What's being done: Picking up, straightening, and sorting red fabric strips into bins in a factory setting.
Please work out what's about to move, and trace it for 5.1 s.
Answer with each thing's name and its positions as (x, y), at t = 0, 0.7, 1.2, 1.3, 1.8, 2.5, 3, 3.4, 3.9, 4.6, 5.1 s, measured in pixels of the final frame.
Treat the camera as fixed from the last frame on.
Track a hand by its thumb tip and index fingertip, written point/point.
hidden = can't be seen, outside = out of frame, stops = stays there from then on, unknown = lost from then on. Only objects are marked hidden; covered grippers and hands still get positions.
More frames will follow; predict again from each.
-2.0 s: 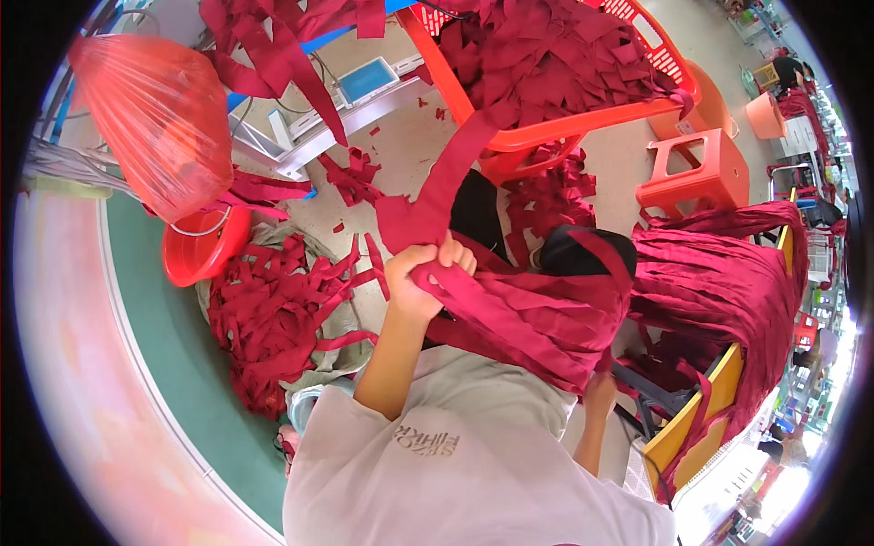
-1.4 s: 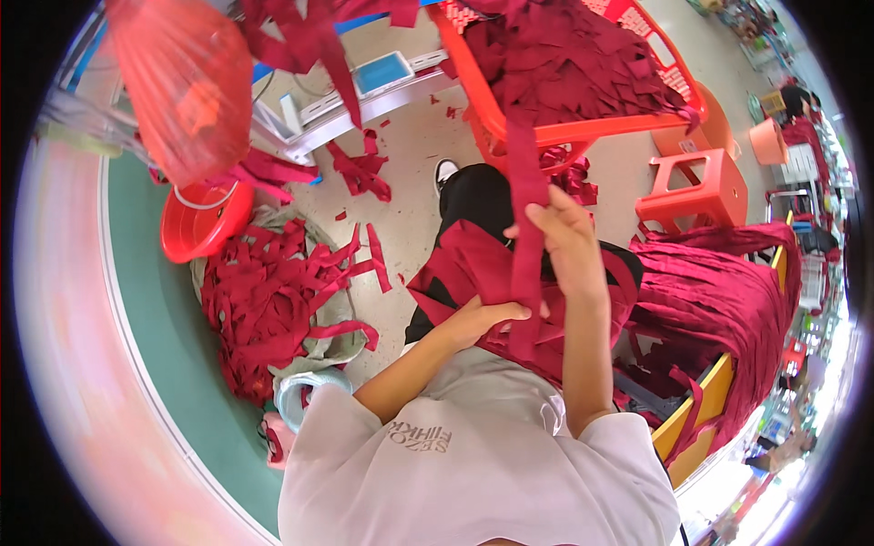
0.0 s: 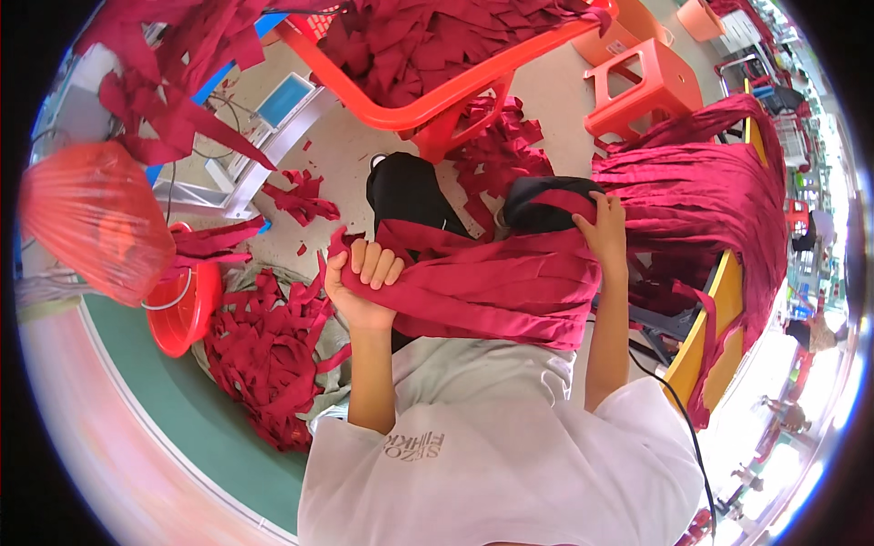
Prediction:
bundle of red fabric strips: (485, 289) (485, 285) (480, 280) (484, 277) (493, 283) (496, 298) (448, 290) (465, 280) (471, 284) (485, 285) (514, 278)
red fabric strip: hidden hidden hidden (459, 15) (421, 109) (500, 176) (508, 181) (514, 173) (599, 202) hidden hidden
left hand: (344, 256)/(355, 276) (366, 243)/(376, 258) (363, 242)/(373, 254) (364, 240)/(374, 253) (377, 232)/(391, 244) (453, 268)/(470, 257) (436, 252)/(457, 239) (431, 245)/(457, 242) (284, 264)/(296, 280) (328, 238)/(339, 255) (388, 225)/(393, 244)
right hand: (581, 211)/(598, 194) (602, 149)/(601, 143) (450, 24)/outside (453, 19)/(464, 11) (458, 104)/(450, 90) (458, 277)/(457, 276) (472, 286)/(477, 286) (477, 306)/(478, 279) (615, 273)/(618, 270) (579, 291)/(580, 291) (610, 20)/(625, 19)

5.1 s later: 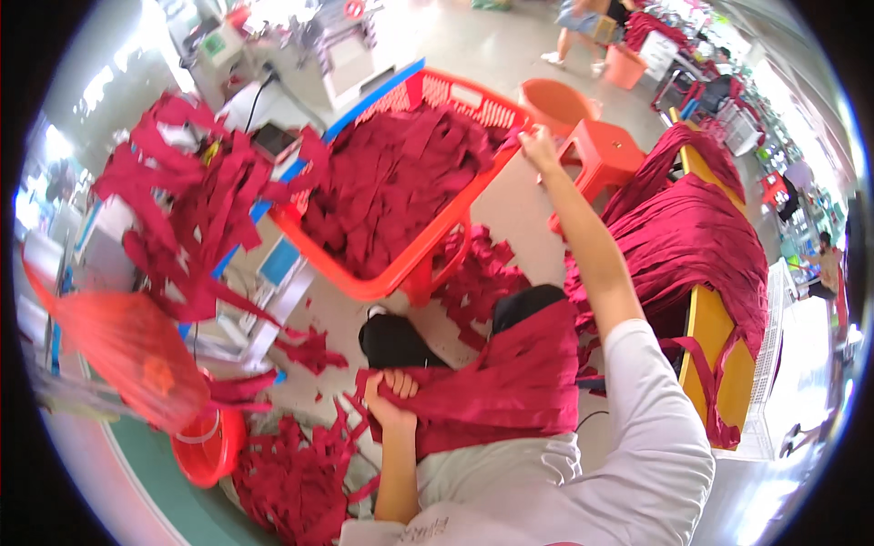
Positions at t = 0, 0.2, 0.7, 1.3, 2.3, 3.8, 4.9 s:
bundle of red fabric strips: (494, 392) (491, 389) (485, 390) (487, 394) (468, 403) (530, 368) (492, 379)
red fabric strip: (513, 138) (489, 146) (497, 138) (452, 176) (494, 339) (475, 315) (558, 458)
left hand: (379, 374)/(387, 388) (368, 385)/(378, 394) (374, 376)/(384, 388) (379, 372)/(391, 382) (407, 378)/(423, 381) (419, 378)/(441, 367) (326, 321)/(336, 332)
right hand: (521, 134)/(534, 125) (493, 133)/(520, 120) (519, 134)/(518, 133) (511, 94)/(527, 99) (485, 431)/(483, 404) (451, 403)/(458, 410) (543, 487)/(544, 490)

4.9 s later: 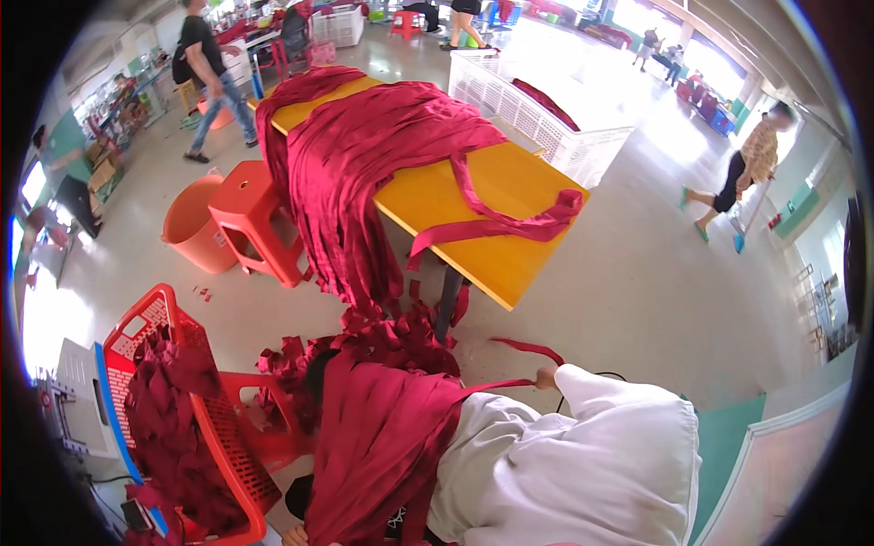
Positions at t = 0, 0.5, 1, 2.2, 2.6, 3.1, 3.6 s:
bundle of red fabric strips: (380, 437) (383, 431) (378, 448) (380, 485) (379, 453) (344, 484) (357, 489)
red fabric strip: hidden hidden hidden (159, 377) (157, 392) (269, 460) (292, 430)
left hand: outside (298, 539)/(306, 536) (297, 533)/(305, 531) (303, 499)/(314, 498) outside/(333, 542) (314, 538)/(327, 504) (328, 519)/(332, 503)
right hand: (534, 386)/(539, 383) (396, 380)/(387, 372) (262, 398)/(255, 387) (176, 400)/(175, 394) (131, 367)/(124, 371) (375, 517)/(377, 531) (382, 446)/(378, 445)

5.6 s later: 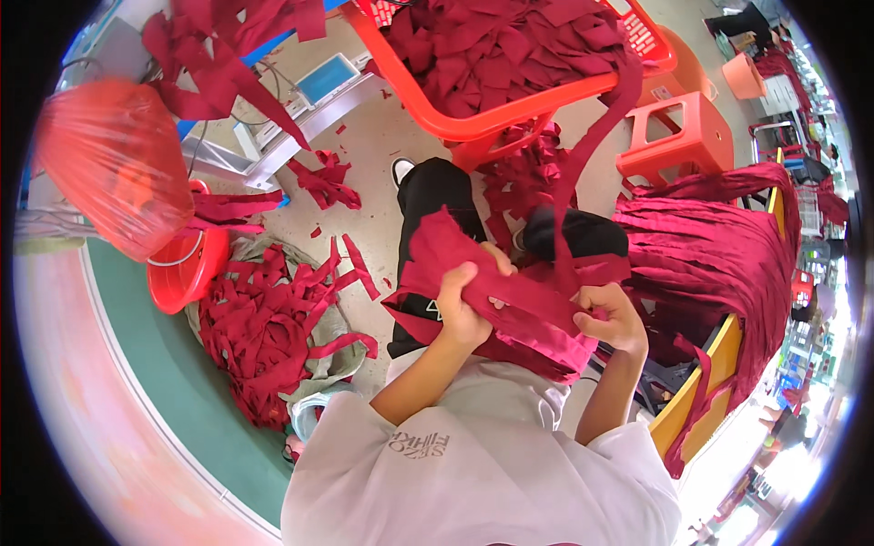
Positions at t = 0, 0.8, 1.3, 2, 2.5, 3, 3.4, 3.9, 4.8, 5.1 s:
bundle of red fabric strips: (526, 307) (525, 302) (515, 303) (531, 299) (513, 297) (502, 282) (553, 307) (556, 314) (524, 312) (516, 299)
red fabric strip: (564, 218) (611, 306) (605, 176) hidden hidden hidden hidden hidden hidden hidden
red fabric strip: hidden hidden hidden hidden (596, 48) (611, 100) (624, 175) (575, 197) (501, 208) (513, 231)
left hand: (456, 258)/(502, 269) (392, 219)/(402, 248) (356, 230)/(365, 253) (391, 215)/(398, 234) (371, 219)/(379, 240) (405, 185)/(409, 198) (468, 194)/(472, 206) (464, 196)/(483, 201) (546, 330)/(551, 320) (550, 327)/(557, 316)
right hand: (577, 315)/(594, 313) (591, 349)/(593, 350) (595, 321)/(591, 314) (592, 316)/(593, 314) (602, 62)/(620, 64) (682, 19)/(679, 11) (502, 265)/(508, 254) (520, 307)/(523, 297) (538, 238)/(541, 220) (522, 187)/(512, 157)

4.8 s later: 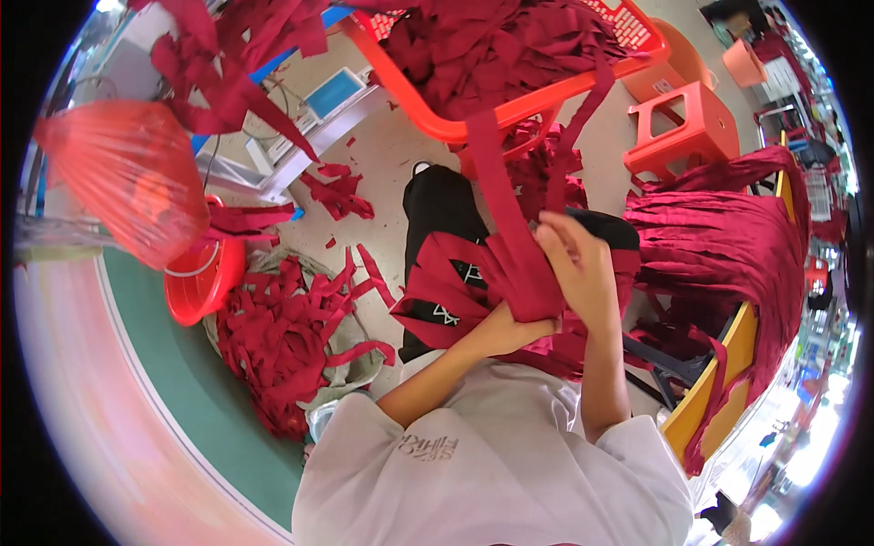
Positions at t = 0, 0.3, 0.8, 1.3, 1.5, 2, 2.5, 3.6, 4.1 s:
bundle of red fabric strips: (533, 307) (524, 294) (522, 295) (513, 281) (524, 303) (527, 286) (527, 296) (558, 299) (731, 319)
red fabric strip: (503, 205) (516, 226) (538, 131) (560, 125) (563, 119) (660, 239) (608, 227) hidden hidden
left hand: (555, 324)/(560, 313) (559, 321)/(566, 310) (527, 279)/(536, 269) (542, 291)/(547, 272) (503, 267)/(531, 257) (390, 215)/(397, 243) (389, 214)/(395, 233) (431, 168)/(424, 205) unknown
right hand: (540, 231)/(542, 213) (519, 182)/(508, 154) (550, 278)/(538, 265) (535, 277)/(537, 241) (537, 307)/(537, 285) (611, 347)/(615, 338) (568, 377)/(566, 379) (605, 255)/(603, 232) (698, 332)/(688, 303)

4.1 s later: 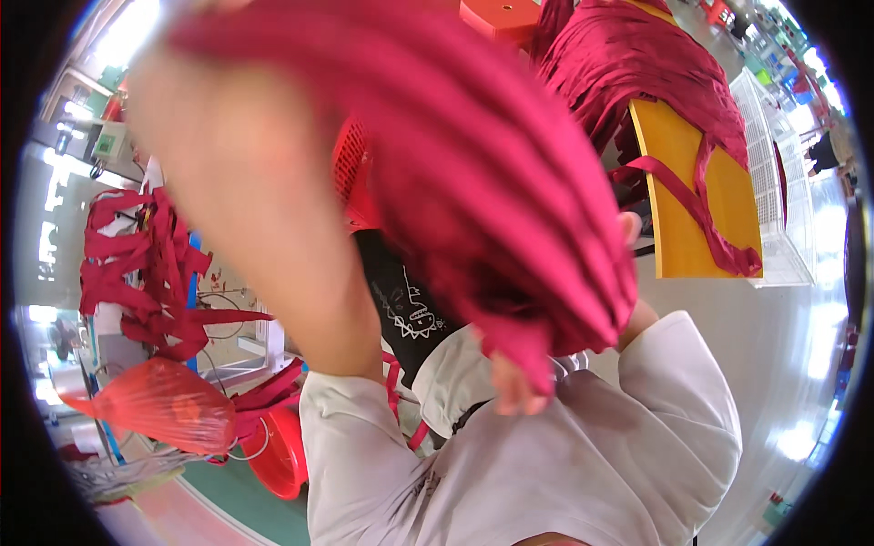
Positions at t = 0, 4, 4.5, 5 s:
bundle of red fabric strips: (478, 177) (796, 367) (818, 204) outside

